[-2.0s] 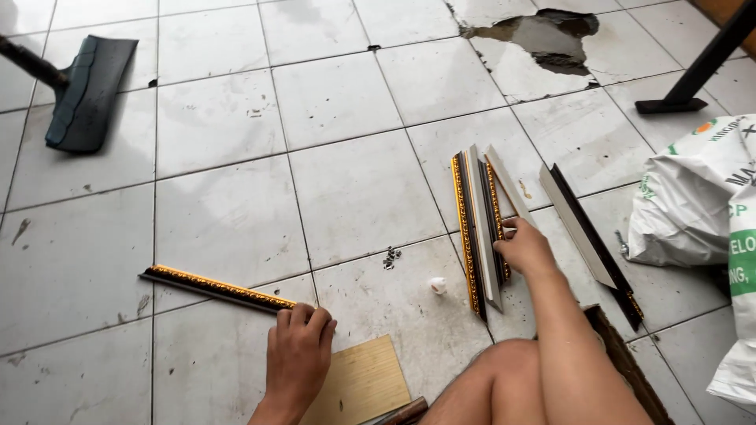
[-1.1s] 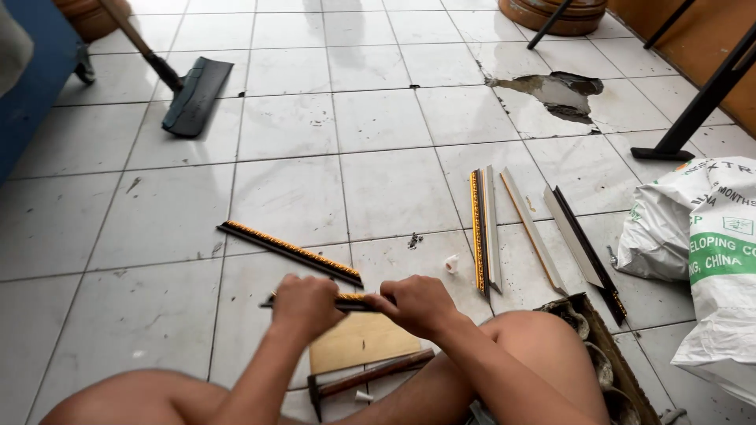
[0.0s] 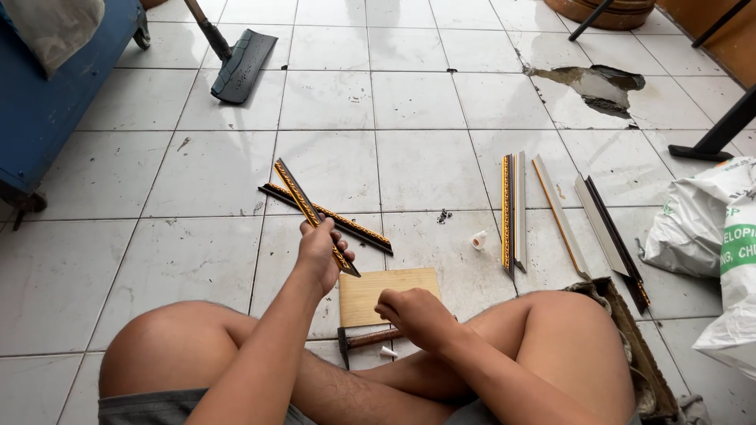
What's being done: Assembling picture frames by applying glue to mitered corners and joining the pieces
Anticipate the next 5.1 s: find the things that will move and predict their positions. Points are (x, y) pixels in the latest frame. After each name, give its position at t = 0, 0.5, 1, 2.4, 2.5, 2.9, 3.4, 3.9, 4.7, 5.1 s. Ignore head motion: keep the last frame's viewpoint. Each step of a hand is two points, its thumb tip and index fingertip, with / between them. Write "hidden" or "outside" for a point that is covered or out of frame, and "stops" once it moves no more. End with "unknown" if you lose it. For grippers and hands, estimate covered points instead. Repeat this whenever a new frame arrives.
long black and gold frame molding: (327, 218) (327, 218) (324, 222) (307, 245) (307, 246) (306, 247) stops
short black and gold frame molding: (315, 217) (354, 223) (419, 196) (391, 187) (391, 187) (391, 188) (391, 188) (391, 190) (389, 192) (388, 197)
left hand: (328, 223)/(323, 222) (360, 223)/(368, 231) (376, 240)/(363, 269) (379, 247)/(380, 234) (378, 248)/(380, 234) (380, 249)/(379, 237) (378, 250)/(379, 235) (380, 249)/(384, 227) (377, 248)/(388, 235) (382, 254)/(385, 244)
right hand: (385, 306)/(386, 306) (377, 282)/(371, 286) (412, 228)/(415, 235) (395, 225)/(398, 244) (395, 225)/(398, 245) (395, 226)/(397, 245) (394, 225)/(397, 244) (394, 228)/(399, 245) (400, 261)/(397, 263) (453, 221)/(452, 224)

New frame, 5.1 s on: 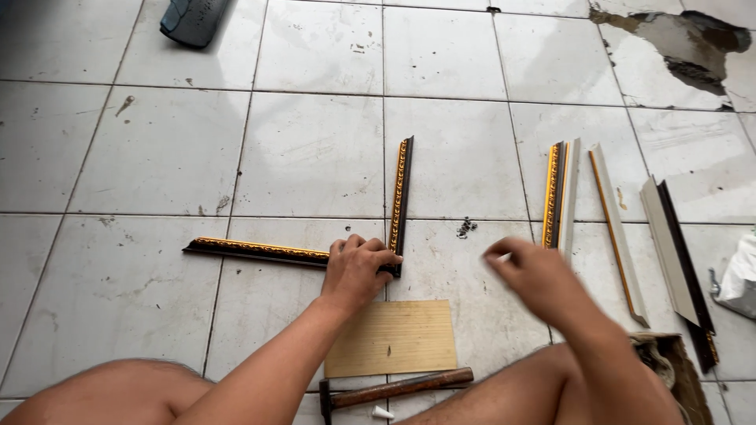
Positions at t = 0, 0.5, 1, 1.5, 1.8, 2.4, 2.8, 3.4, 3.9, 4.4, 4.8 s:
small white glue bottle: (510, 266) (510, 266) (429, 281) (435, 259) (439, 258) (422, 288) (417, 293) stops
right hand: (490, 269)/(486, 264) (512, 285)/(523, 258) (421, 297)/(430, 297) (426, 270)/(421, 268) (427, 265)/(428, 263) (421, 304)/(432, 295) (416, 310)/(430, 305) stops

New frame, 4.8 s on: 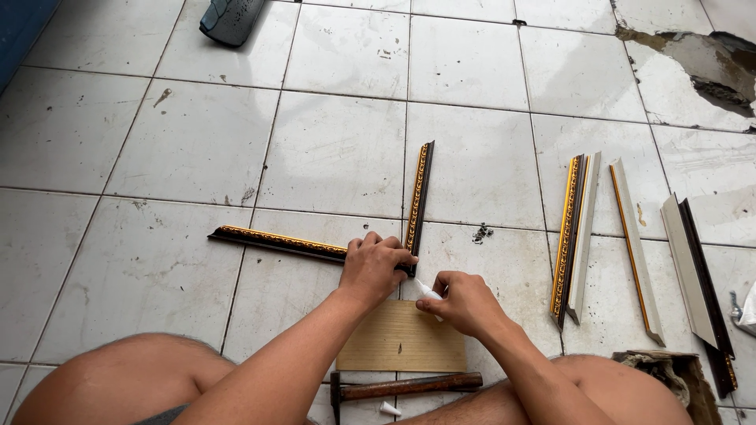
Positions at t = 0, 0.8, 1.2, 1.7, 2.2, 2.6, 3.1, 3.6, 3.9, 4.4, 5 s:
small white glue bottle: (428, 292) (455, 260) (452, 262) (452, 262) (452, 262) (452, 262) (452, 262) (452, 262) (452, 262) (449, 262) (439, 286)
right hand: (421, 307)/(436, 305) (449, 273)/(453, 257) (476, 276)/(482, 262) (427, 310)/(423, 314) (426, 317)/(422, 323) (423, 321)/(420, 326) (427, 307)/(421, 302) (443, 299)/(445, 294) (468, 284)/(479, 268) (444, 270)/(446, 266) (433, 306)/(442, 294)

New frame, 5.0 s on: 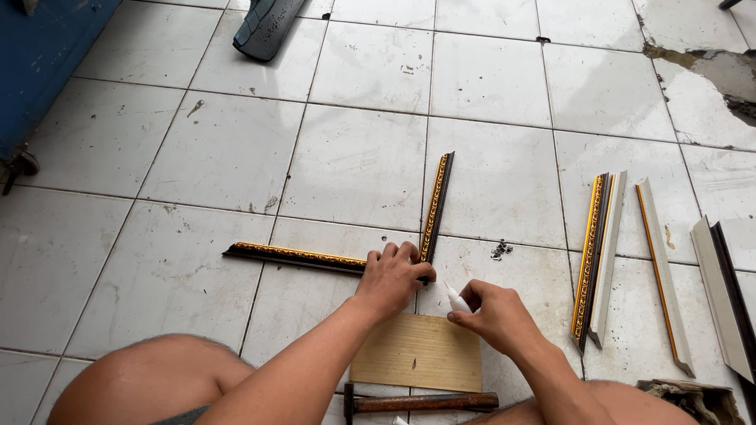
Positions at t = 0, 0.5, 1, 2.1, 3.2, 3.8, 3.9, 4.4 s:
long black and gold frame molding: (326, 261) (326, 261) (325, 260) (324, 259) (327, 263) (335, 268) (337, 274) (327, 295)
short black and gold frame molding: (436, 216) (435, 217) (435, 216) (434, 215) (436, 219) (446, 237) (451, 249) (449, 290)
small white glue bottle: (458, 301) (445, 304) (444, 303) (442, 300) (485, 277) (478, 286) stops
left hand: (419, 279)/(427, 278) (410, 282)/(428, 281) (409, 281)/(428, 281) (408, 280)/(427, 281) (395, 284)/(420, 245) (398, 287)/(427, 265) (398, 294)/(428, 274) (405, 336)/(410, 297)
right hand: (452, 321)/(461, 309) (442, 320)/(456, 319) (441, 317)/(454, 316) (438, 314)/(453, 312) (481, 290)/(485, 273) (464, 322)/(453, 314) (461, 313)/(444, 316) (435, 309)/(427, 316)

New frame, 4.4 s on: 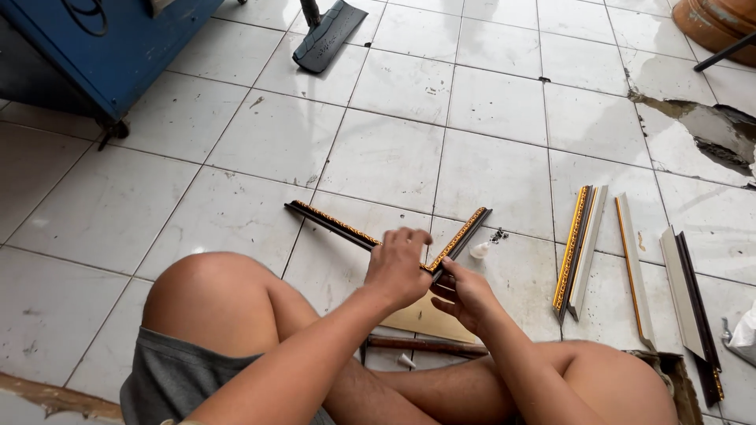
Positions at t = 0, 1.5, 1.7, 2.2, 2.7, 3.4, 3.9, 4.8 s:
long black and gold frame molding: (358, 238) (413, 140) (414, 124) (427, 114) (437, 126) (441, 126) (446, 125) (418, 119)
short black and gold frame molding: (458, 242) (558, 271) (554, 284) (541, 300) (522, 323) (498, 348) (504, 345) (504, 304)
left hand: (421, 272)/(426, 243) (436, 242)/(410, 184) (433, 248)/(443, 206) (438, 255)/(444, 225) (431, 266)/(439, 235) (423, 267)/(438, 243) (425, 266)/(441, 243) (426, 247)/(431, 219)
right hand: (445, 259)/(438, 268) (443, 268)/(450, 251) (444, 265)/(450, 248) (441, 265)/(445, 242) (435, 274)/(444, 244) (434, 294)/(441, 264) (432, 289)/(435, 261) (453, 269)/(445, 235)

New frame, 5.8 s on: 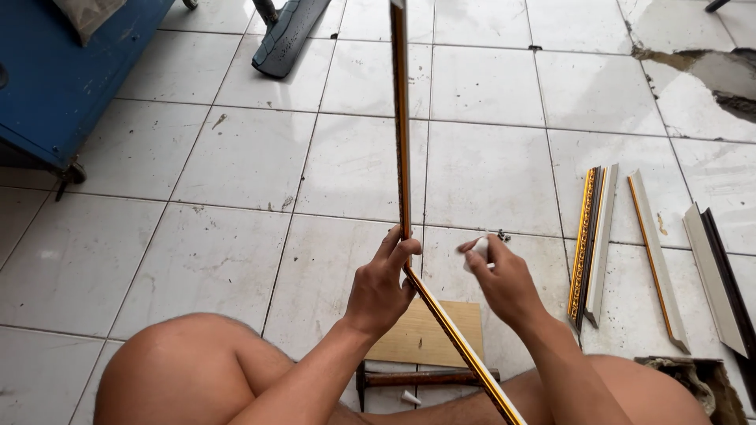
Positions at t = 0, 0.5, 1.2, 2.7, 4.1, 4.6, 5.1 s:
long black and gold frame molding: (403, 136) (418, 139) (419, 137) (389, 136) (378, 202) stops
short black and gold frame molding: (469, 354) (451, 361) (444, 364) (463, 358) (510, 262) stops
small white glue bottle: (480, 251) (456, 287) (452, 284) (459, 257) hidden hidden hidden
left hand: (406, 279)/(418, 254) (415, 289)/(421, 260) (416, 281)/(424, 266) (411, 280)/(413, 256) (398, 247)/(399, 244) (404, 249)/(404, 260) (404, 248)/(406, 257)
right hand: (465, 258)/(461, 257) (444, 300)/(443, 293) (440, 294)/(447, 302) (459, 265)/(457, 255) (482, 262)/(460, 265) stops

